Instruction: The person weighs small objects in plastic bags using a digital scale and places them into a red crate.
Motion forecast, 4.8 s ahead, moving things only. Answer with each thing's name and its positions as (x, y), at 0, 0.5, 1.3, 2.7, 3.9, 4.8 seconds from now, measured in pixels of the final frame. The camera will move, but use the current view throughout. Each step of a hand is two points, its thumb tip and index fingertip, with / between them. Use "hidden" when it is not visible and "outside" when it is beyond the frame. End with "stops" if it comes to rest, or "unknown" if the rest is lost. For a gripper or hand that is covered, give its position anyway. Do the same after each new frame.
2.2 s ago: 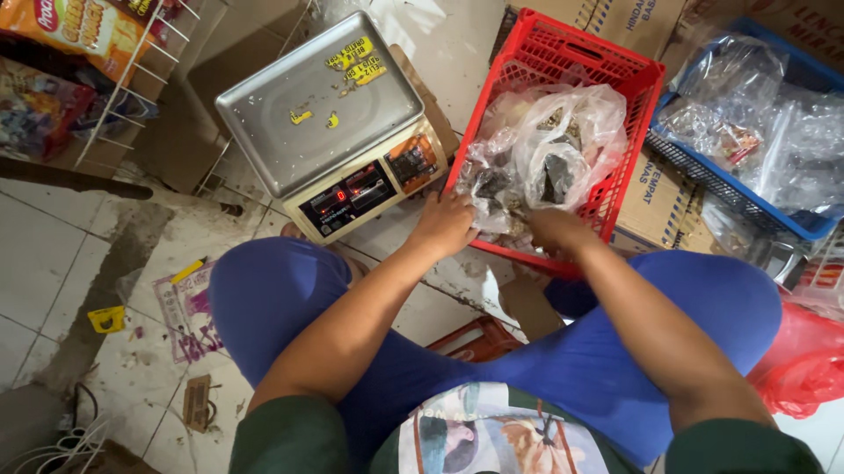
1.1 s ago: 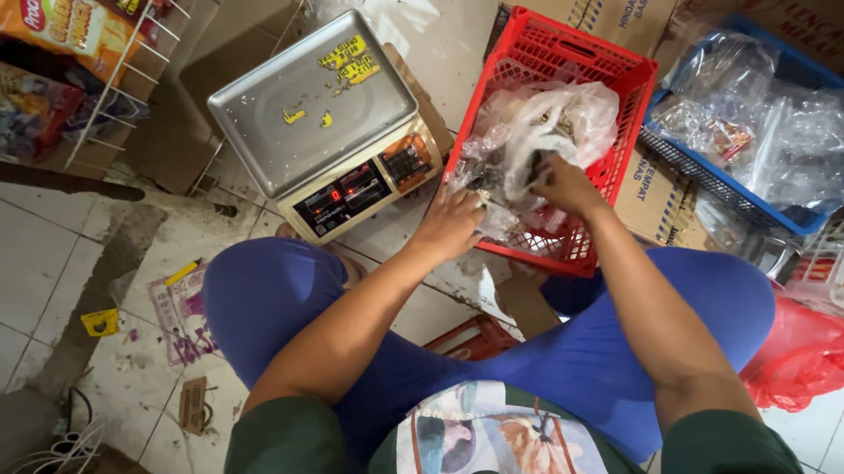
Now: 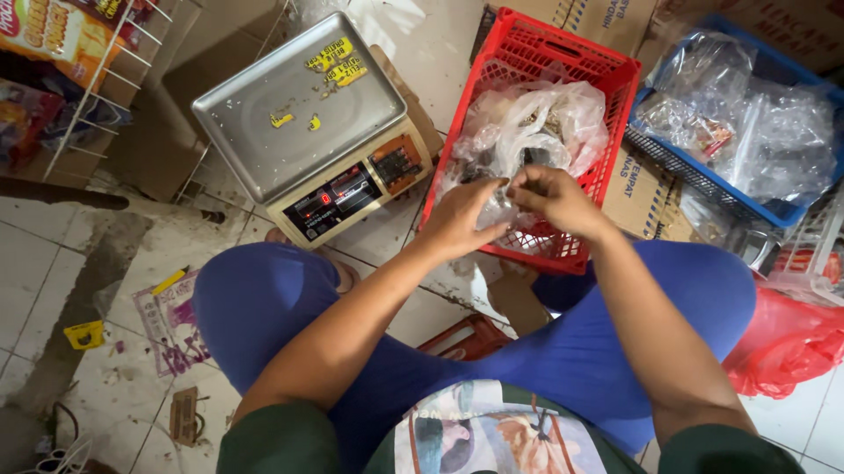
small clear plastic bag: (498, 207) (510, 177) (484, 183) (493, 153) (489, 155) (489, 199)
left hand: (503, 224)/(501, 181) (490, 198)/(489, 197) (468, 180)/(471, 181) (427, 154)/(430, 154) (430, 154)/(428, 150) (487, 200)/(485, 198)
right hand: (515, 194)/(513, 193) (538, 148)/(539, 153) (502, 180)/(499, 178) (561, 151)/(563, 147) (552, 138)/(547, 155) (496, 185)/(495, 192)

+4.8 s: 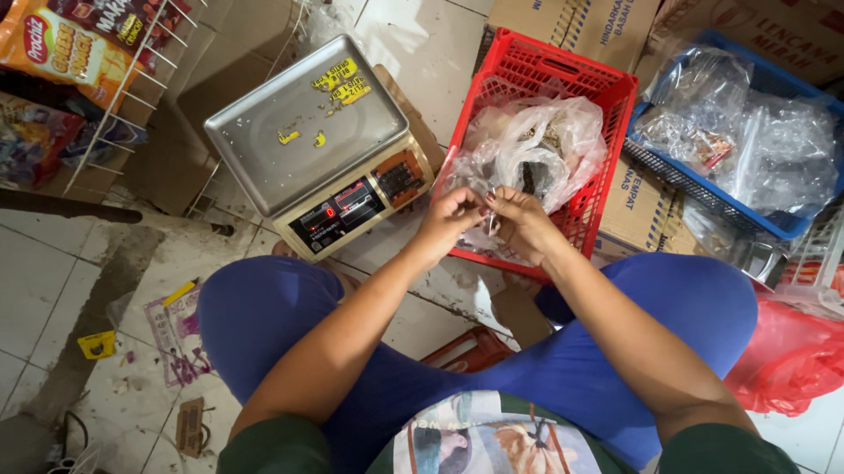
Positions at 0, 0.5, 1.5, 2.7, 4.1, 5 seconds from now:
small clear plastic bag: (485, 211) (480, 211) (466, 213) (477, 208) (478, 213) (471, 211)
left hand: (484, 213)/(482, 210) (466, 198)/(466, 194) (452, 206)/(457, 196) (465, 207)/(463, 197) (480, 219)/(479, 208) (465, 209)/(463, 198)
right hand: (492, 197)/(491, 204) (488, 203)/(496, 206) (479, 217)/(478, 208) (482, 211)/(485, 201) (485, 215)/(493, 205) (516, 199)/(514, 188)

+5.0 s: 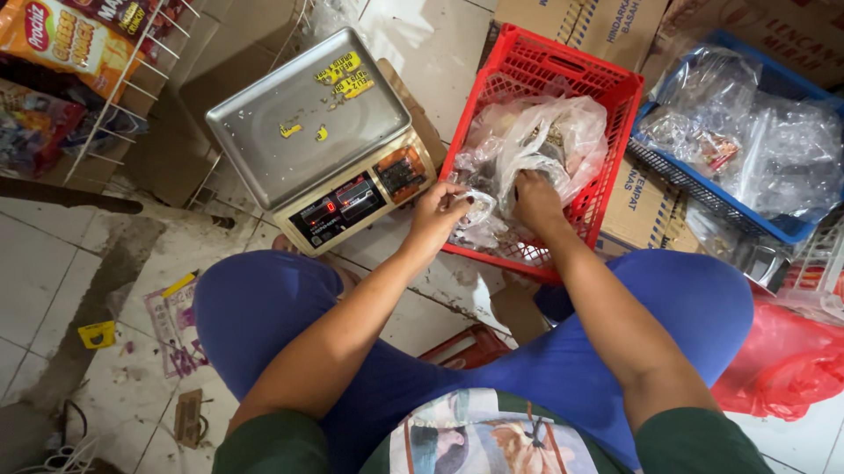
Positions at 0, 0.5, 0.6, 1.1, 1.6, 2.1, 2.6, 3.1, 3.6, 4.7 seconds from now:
small clear plastic bag: (475, 208) (480, 209) (480, 209) (487, 213) (499, 221) (496, 222) (494, 222) (496, 219) (485, 208) (500, 212)
left hand: (468, 206)/(467, 195) (474, 206)/(471, 198) (474, 208)/(471, 199) (481, 207)/(479, 201) (486, 210)/(487, 205) (482, 209)/(484, 203) (482, 208)/(484, 202) (486, 211)/(485, 208) (477, 206)/(475, 196) (488, 205)/(485, 203)
right hand: (520, 197)/(517, 185) (542, 163)/(539, 164) (550, 160)/(545, 164) (557, 145)/(553, 162) (548, 158)/(539, 183) (535, 168)/(529, 195) (527, 177)/(531, 209) (560, 158)/(552, 191) (524, 190)/(524, 183) (568, 143)/(562, 166)

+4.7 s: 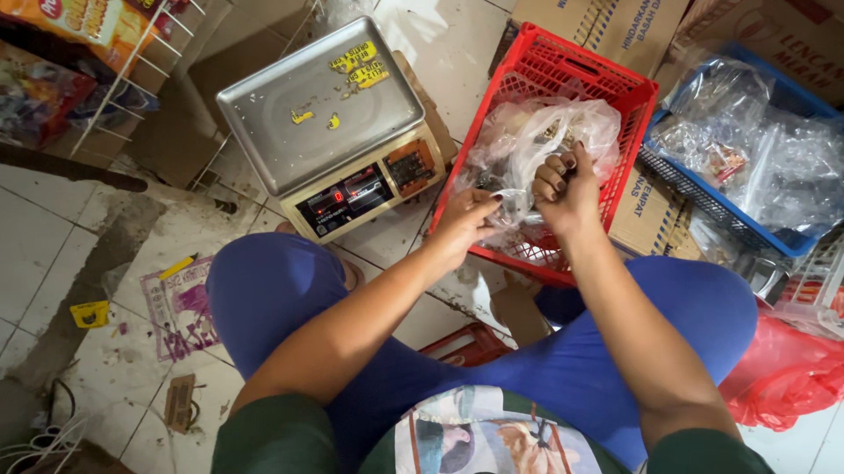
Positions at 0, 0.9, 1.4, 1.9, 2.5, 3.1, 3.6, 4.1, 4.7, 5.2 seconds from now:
small clear plastic bag: (508, 209) (505, 214) (495, 189) (504, 171) (511, 173) (514, 171) (431, 129) (377, 126) (386, 130) (474, 184)
left hand: (497, 202)/(493, 200) (494, 204)/(490, 205) (481, 188)/(479, 183) (483, 177)/(477, 159) (480, 190)/(477, 183) (475, 190)/(474, 187) (432, 184)/(431, 175) (463, 231)/(444, 203) (457, 219)/(443, 210) (486, 198)/(478, 163)
right hand: (579, 144)/(572, 167) (582, 149)/(579, 182) (542, 170)/(545, 174) (523, 179)/(524, 177) (566, 154)/(559, 141) (566, 160)/(565, 147) (435, 91)/(433, 80) (436, 132)/(438, 107) (416, 152)/(418, 128) (487, 172)/(478, 163)

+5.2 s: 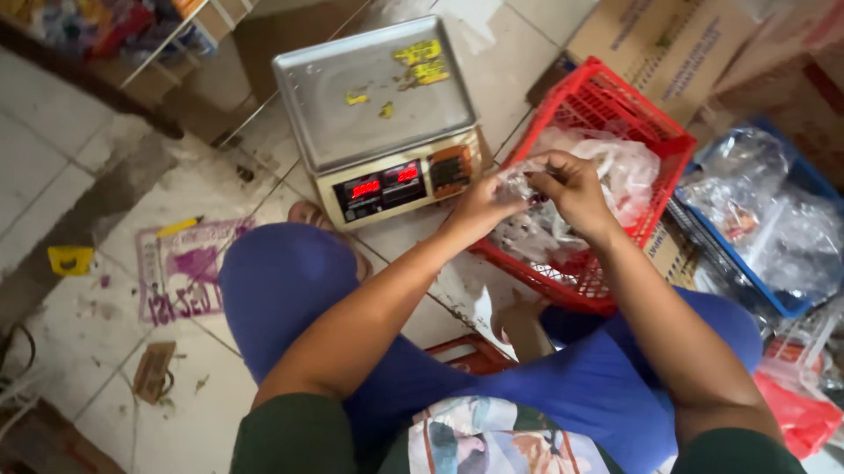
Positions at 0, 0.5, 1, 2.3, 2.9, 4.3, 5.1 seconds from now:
small clear plastic bag: (518, 188) (515, 235) (528, 248) (522, 213) (521, 206) (527, 210) (522, 187)
left hand: (526, 204)/(523, 170) (527, 230)/(535, 223) (525, 244)/(525, 247) (521, 213)/(527, 204) (524, 205)/(521, 190) (523, 216)/(535, 192) (515, 172)/(523, 173)
right hand: (534, 179)/(527, 169) (539, 218)/(539, 204) (562, 245)/(577, 205) (544, 206)/(539, 199) (531, 221)/(538, 209) (535, 213)/(541, 208) (530, 205)/(533, 195)

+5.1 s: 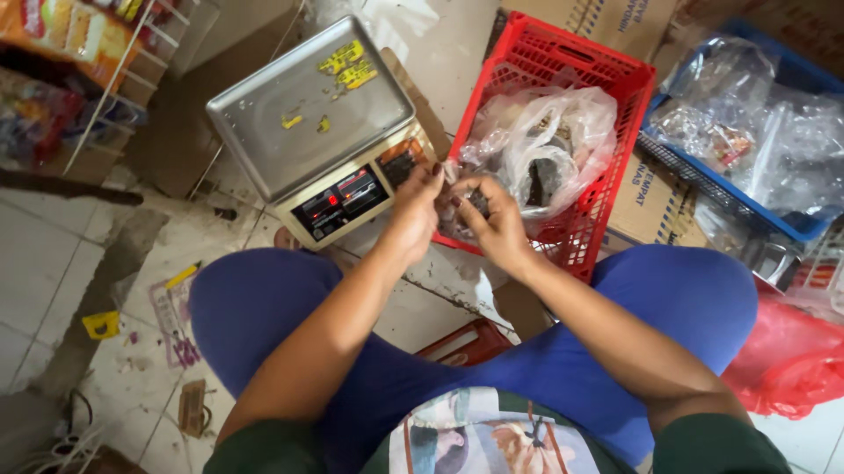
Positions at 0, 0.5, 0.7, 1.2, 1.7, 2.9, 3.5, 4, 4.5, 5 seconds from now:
small clear plastic bag: (450, 184) (421, 190) (426, 186) (480, 210) (474, 202) (435, 166) (427, 163) (412, 165) stops
large translucent white plastic bag: (554, 146) (554, 146) (554, 146) (562, 143) (560, 128) (564, 131) stops
left hand: (436, 172)/(447, 170) (409, 166)/(418, 170) (412, 163)/(422, 167) (480, 229)/(475, 224) (473, 254)/(487, 228) (437, 184)/(438, 168) (434, 181)/(433, 167) (425, 174)/(426, 163) (418, 174)/(415, 156) (419, 170)/(420, 160)
right hand: (459, 201)/(458, 191) (450, 234)/(431, 221) (462, 242)/(440, 214) (541, 180)/(536, 161) (583, 140)/(585, 127) (572, 188)/(567, 152) (520, 229)/(508, 209) (468, 246)/(460, 215) (518, 200)/(512, 177) (463, 240)/(453, 231)

